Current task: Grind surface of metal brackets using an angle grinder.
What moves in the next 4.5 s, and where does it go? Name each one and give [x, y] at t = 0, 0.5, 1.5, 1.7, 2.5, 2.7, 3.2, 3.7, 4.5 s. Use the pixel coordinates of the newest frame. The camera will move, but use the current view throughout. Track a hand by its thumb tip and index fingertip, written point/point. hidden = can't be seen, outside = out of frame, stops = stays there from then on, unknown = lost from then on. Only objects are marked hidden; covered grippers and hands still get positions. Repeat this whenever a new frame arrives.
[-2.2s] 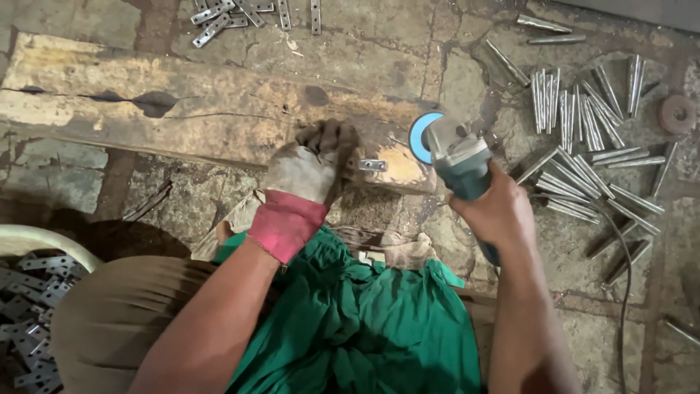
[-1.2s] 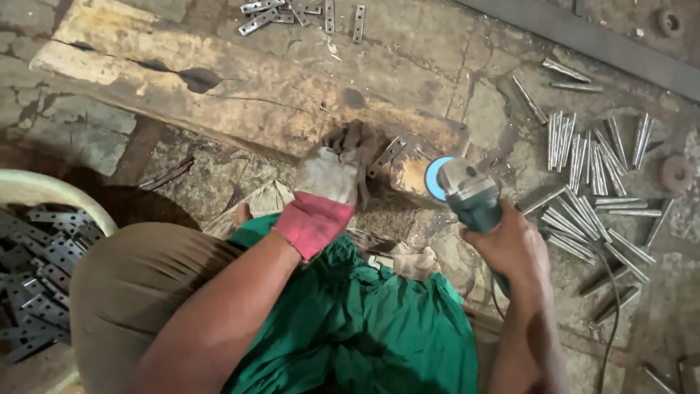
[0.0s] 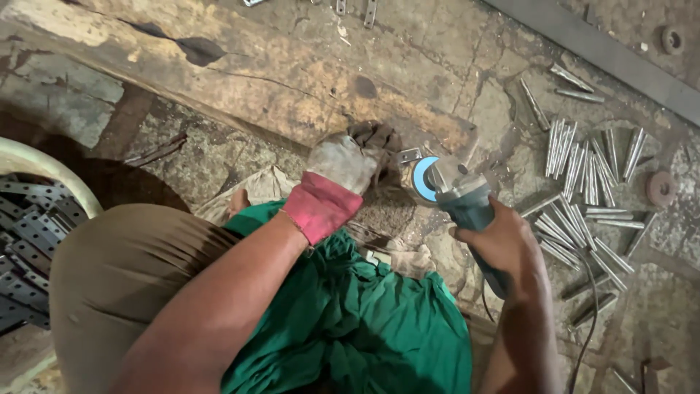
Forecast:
angle grinder with blue disc: [462, 197] [489, 196] [464, 191] [468, 189] [470, 182] [467, 185] [458, 190] [446, 186] [480, 181]
flat metal bracket with holes: [406, 156] [405, 171] [404, 171] [409, 173] [404, 173] [406, 173] [402, 172] [392, 173] [390, 151]
left hand: [372, 158]/[386, 131] [372, 169]/[374, 157] [381, 176]/[376, 168] [381, 177]/[377, 168] [391, 181]/[380, 171] [390, 184]/[387, 169] [375, 185]/[377, 166] [368, 176]/[369, 163] [368, 134]/[349, 115]
right hand: [455, 234]/[481, 199] [473, 230]/[500, 209] [452, 226]/[479, 198] [454, 223]/[482, 197] [460, 220]/[498, 191] [460, 222]/[496, 191] [454, 228]/[477, 203] [445, 225]/[467, 198] [464, 219]/[504, 190]

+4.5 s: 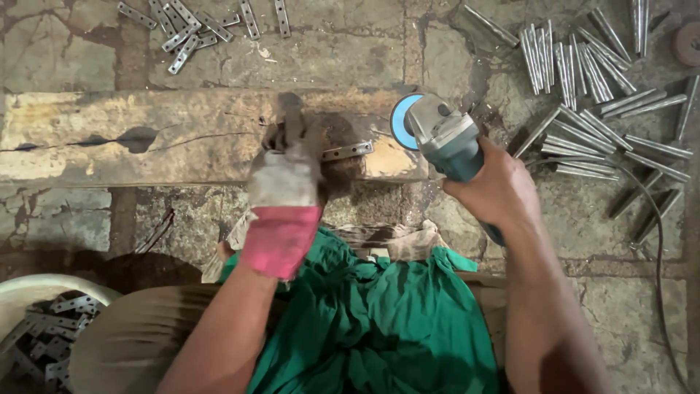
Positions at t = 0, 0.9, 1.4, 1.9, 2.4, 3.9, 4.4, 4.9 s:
angle grinder with blue disc: [448, 141] [428, 154] [410, 154] [432, 148] [439, 150] [405, 156] [445, 144] [435, 151]
flat metal bracket with holes: [346, 152] [365, 169] [360, 172] [367, 181] [364, 175] [354, 171] [356, 167] [361, 166]
left hand: [314, 148]/[294, 137] [346, 190]/[334, 198] [344, 187]/[338, 194] [337, 213]/[335, 213] [363, 191]/[363, 184] [336, 215]/[332, 218] [353, 186]/[337, 180] [352, 185]/[339, 192]
right hand: [445, 187]/[483, 138] [434, 197]/[461, 150] [409, 198]/[443, 154] [437, 190]/[463, 151] [439, 195]/[473, 146] [417, 197]/[440, 163] [445, 190]/[476, 140] [439, 196]/[470, 146]

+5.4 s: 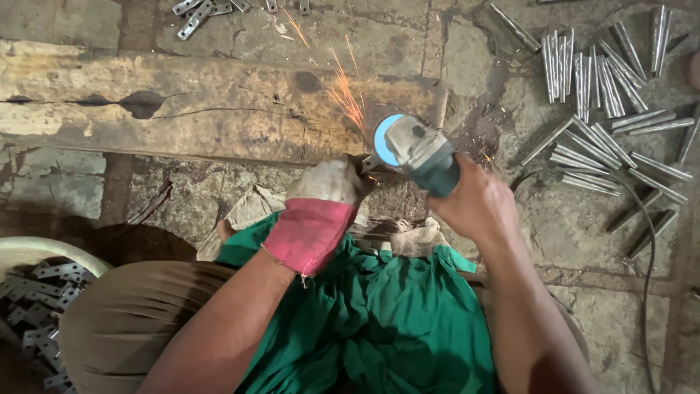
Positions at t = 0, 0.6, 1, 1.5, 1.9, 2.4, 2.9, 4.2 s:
angle grinder with blue disc: [424, 158] [453, 150] [418, 161] [436, 150] [432, 152] [477, 140] [461, 155] [459, 173]
flat metal bracket with holes: [370, 163] [376, 161] [366, 165] [379, 163] [377, 164] [352, 140] [371, 146] [386, 140]
left hand: [369, 177]/[356, 178] [350, 176]/[341, 175] [352, 180]/[343, 172] [346, 184]/[344, 173] [346, 186]/[344, 176] [334, 145]/[302, 140] [326, 141]/[333, 113] [351, 148]/[361, 119]
right hand: [430, 203]/[456, 159] [450, 194]/[485, 149] [426, 204]/[450, 161] [437, 196]/[469, 150] [436, 196]/[467, 151] [466, 186]/[498, 149] [456, 198]/[485, 153] [460, 210]/[490, 168]

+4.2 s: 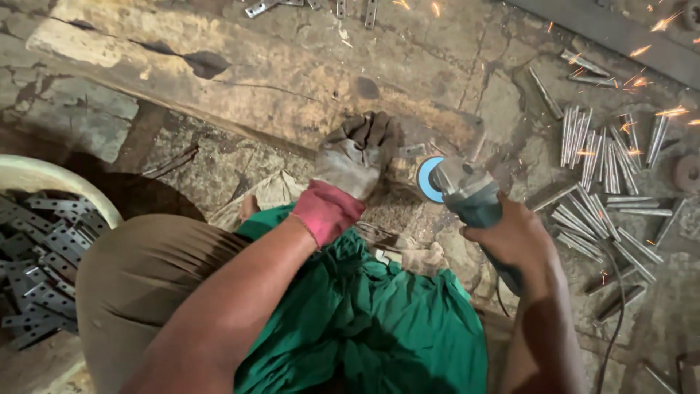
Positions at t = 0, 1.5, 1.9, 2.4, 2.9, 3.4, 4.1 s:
angle grinder with blue disc: [471, 197] [476, 198] [478, 213] [489, 203] [468, 202] [467, 197] [478, 210]
flat metal bracket with holes: [409, 151] [409, 183] [408, 184] [406, 180] [395, 177] stops
left hand: [375, 150]/[391, 127] [406, 197]/[390, 198] [385, 201]/[383, 204] [375, 217]/[375, 211] [353, 246]/[355, 239] [352, 243]/[352, 236] [366, 234]/[362, 228]
right hand: [467, 231]/[498, 200] [470, 235]/[498, 200] [470, 247]/[491, 226] [482, 240]/[503, 217] [461, 240]/[480, 211] [460, 239]/[475, 212] [474, 247]/[494, 218]

